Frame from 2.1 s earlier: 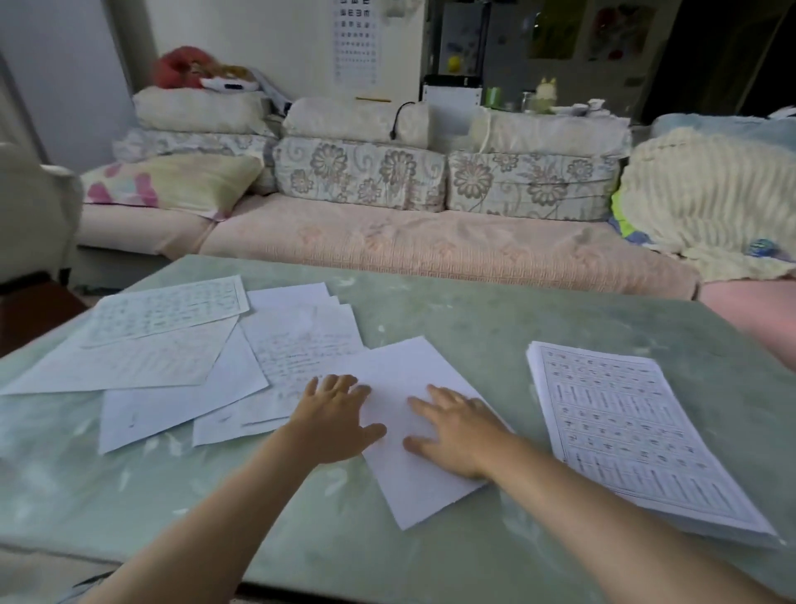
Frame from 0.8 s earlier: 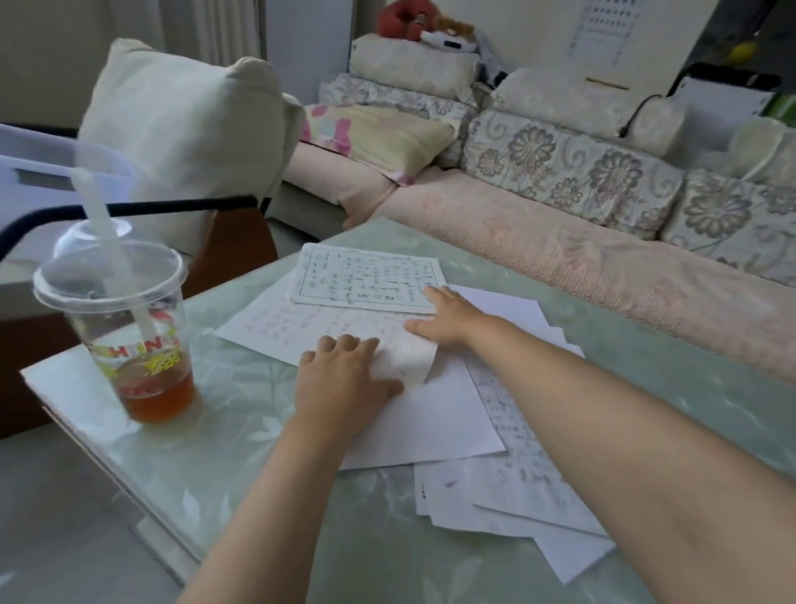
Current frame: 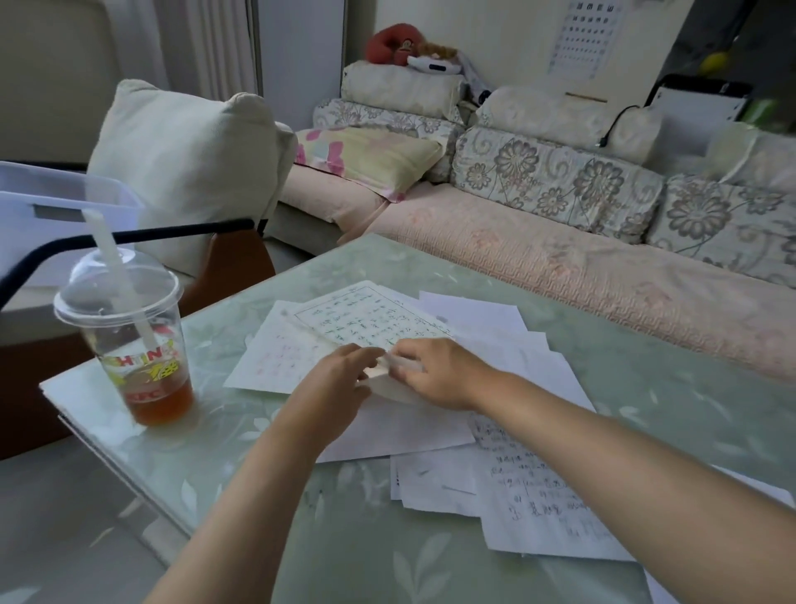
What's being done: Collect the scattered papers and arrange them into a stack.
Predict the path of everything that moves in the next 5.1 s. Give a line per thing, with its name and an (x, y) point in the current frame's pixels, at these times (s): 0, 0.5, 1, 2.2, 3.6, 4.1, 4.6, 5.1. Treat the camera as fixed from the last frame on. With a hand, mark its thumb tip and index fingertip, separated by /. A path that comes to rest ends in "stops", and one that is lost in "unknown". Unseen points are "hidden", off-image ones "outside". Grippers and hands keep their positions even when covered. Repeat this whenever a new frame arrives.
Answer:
bordered sheet with green writing: (367, 321) (326, 338) hidden hidden hidden hidden hidden hidden
cream sheets with red writing: (305, 355) (276, 357) (376, 301) (512, 454) (584, 495) (590, 594) (698, 568) hidden
white sheet with small ink mark: (398, 423) (398, 423) (398, 423) (398, 423) (530, 414) (672, 492) outside outside
left hand: (364, 383)/(384, 349) (351, 369)/(364, 369) (345, 254)/(344, 261) (448, 391)/(455, 380) (550, 411)/(558, 413) (600, 444)/(570, 392) (744, 403)/(737, 364) (793, 436)/(792, 405)
right hand: (386, 371)/(400, 370) (395, 373)/(389, 351) (482, 324)/(497, 293) (575, 429)/(590, 424) (681, 504)/(676, 483) (691, 510)/(689, 481) outside outside

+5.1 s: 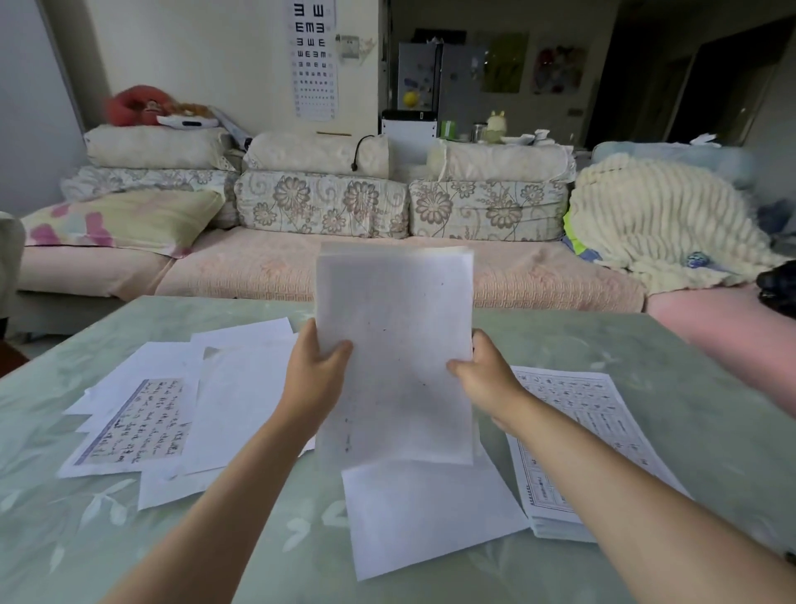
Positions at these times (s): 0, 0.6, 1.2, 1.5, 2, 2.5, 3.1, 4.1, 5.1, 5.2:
white sheet with small ink mark: (396, 359) (403, 478) (399, 392) (407, 355) (400, 356) (401, 360) (412, 342) (520, 404) (498, 395) (498, 395)
left hand: (345, 339)/(341, 323) (365, 447)/(344, 416) (350, 376)/(326, 368) (360, 350)/(344, 332) (338, 342)/(324, 332) (328, 244)/(326, 236) (355, 342)/(356, 314) (455, 385)/(455, 378) (474, 396)/(450, 375) (438, 399)/(419, 376)
right hand: (453, 365)/(453, 343) (449, 434)/(454, 424) (449, 395)/(447, 370) (454, 371)/(465, 337) (456, 376)/(460, 349) (455, 346)/(458, 312) (471, 328)/(480, 300) (578, 401)/(567, 381) (550, 403)/(544, 384) (495, 408)/(487, 388)

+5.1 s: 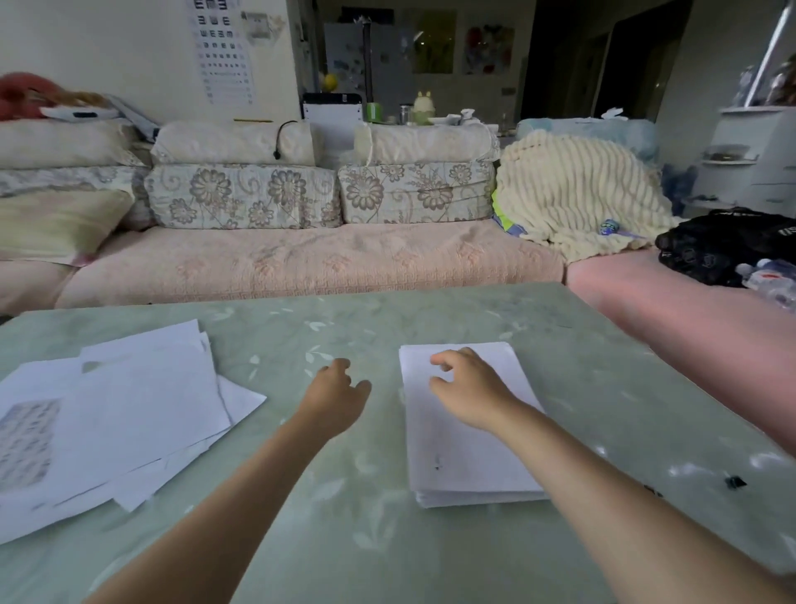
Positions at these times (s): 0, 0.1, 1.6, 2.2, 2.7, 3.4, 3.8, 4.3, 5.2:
bunch of plain white sheets: (137, 417) (137, 417) (203, 420) (196, 454) (196, 473) (163, 486) (166, 437) (219, 353) (257, 348)
left hand: (365, 379)/(345, 361) (327, 388)/(311, 366) outside outside outside (9, 436)/outside (52, 397)/(53, 388) (126, 299)/(111, 294) (180, 320)/(164, 308)
right hand: (434, 377)/(433, 360) (380, 389)/(377, 370) (240, 377)/(237, 384) (211, 391)/(205, 397) (142, 424)/(153, 391) (130, 417)/(132, 407) (193, 353)/(195, 347) (270, 306)/(266, 284) (306, 323)/(307, 303)

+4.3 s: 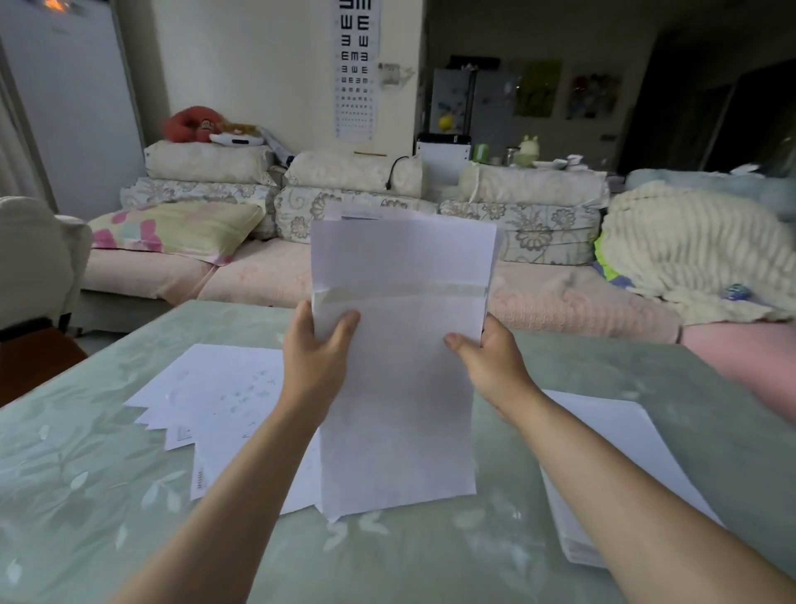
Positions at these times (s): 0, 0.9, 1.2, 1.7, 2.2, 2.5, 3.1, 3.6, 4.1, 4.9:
bunch of plain white sheets: (398, 367) (425, 368) (428, 350) (440, 344) (439, 366) (498, 404) (579, 479) (594, 430) stops
white sheets with green scribbles: (243, 405) (243, 405) (243, 405) (243, 405) (243, 405) (243, 405) (243, 405) (243, 405) (243, 405) (287, 393)
left hand: (352, 311)/(345, 305) (385, 334)/(376, 322) (403, 334)/(370, 311) (402, 317)/(387, 316) (392, 364)/(392, 356) (459, 373)/(460, 367) (560, 444)/(538, 434) (521, 413)/(500, 394) (310, 439)/(285, 403) (249, 396)/(215, 386)
right hand: (449, 333)/(448, 313) (479, 353)/(484, 336) (473, 354)/(481, 336) (499, 340)/(498, 320) (501, 377)/(495, 360) (576, 400)/(570, 379) (682, 471)/(682, 477) (583, 421)/(576, 402) (351, 411)/(365, 392) (345, 395)/(350, 374)

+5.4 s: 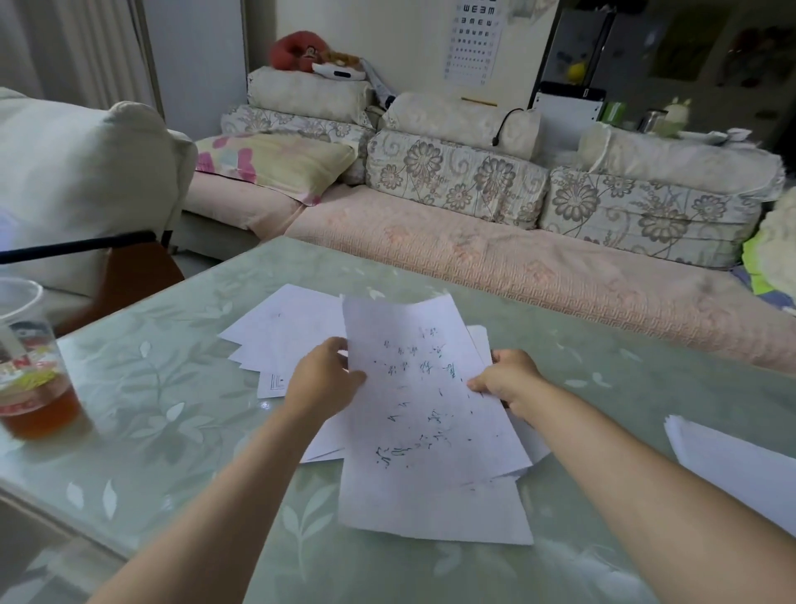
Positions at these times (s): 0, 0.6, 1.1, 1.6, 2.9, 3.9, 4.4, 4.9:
white sheets with green scribbles: (423, 399) (403, 415) (364, 431) (384, 341) (571, 378) outside outside (717, 458)
left hand: (358, 371)/(347, 347) (339, 374)/(326, 374) (297, 386)/(296, 369) (340, 312)/(328, 283) (521, 328)/(498, 303) (708, 449)/(703, 437) (741, 503)/(698, 472) (669, 457)/(629, 418)
right hand: (470, 393)/(471, 375) (409, 394)/(442, 370) (429, 391)/(453, 362) (458, 359)/(459, 340) (621, 376)/(632, 338) outside outside (784, 490)/(772, 452)

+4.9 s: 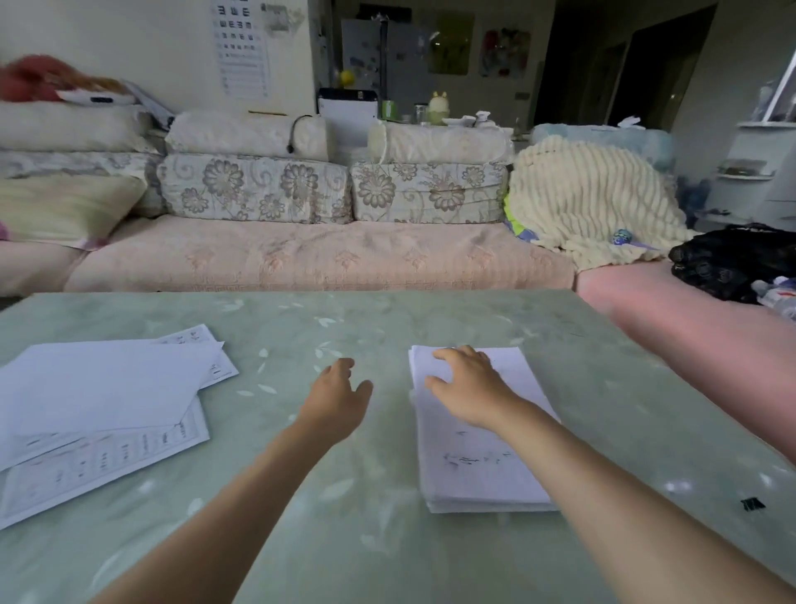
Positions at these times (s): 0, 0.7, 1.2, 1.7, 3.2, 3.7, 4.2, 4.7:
worksheets with blank white backs: (106, 389) (106, 389) (87, 393) (36, 420) (135, 317) (148, 382) (119, 422) (109, 424)
left hand: (368, 380)/(349, 361) (132, 430)/(98, 396) (78, 405)/(100, 396) (21, 414)/(40, 360) (30, 351)/(33, 349) (8, 392)/outside (97, 419)/(81, 385) (98, 417)/(75, 382)
right hand: (429, 374)/(435, 350) (135, 431)/(157, 381) (169, 377)/(157, 375) (140, 425)/(149, 388) (178, 340)/(223, 305) (156, 346)/(163, 332) (103, 373)/(123, 335) (99, 381)/(130, 354)

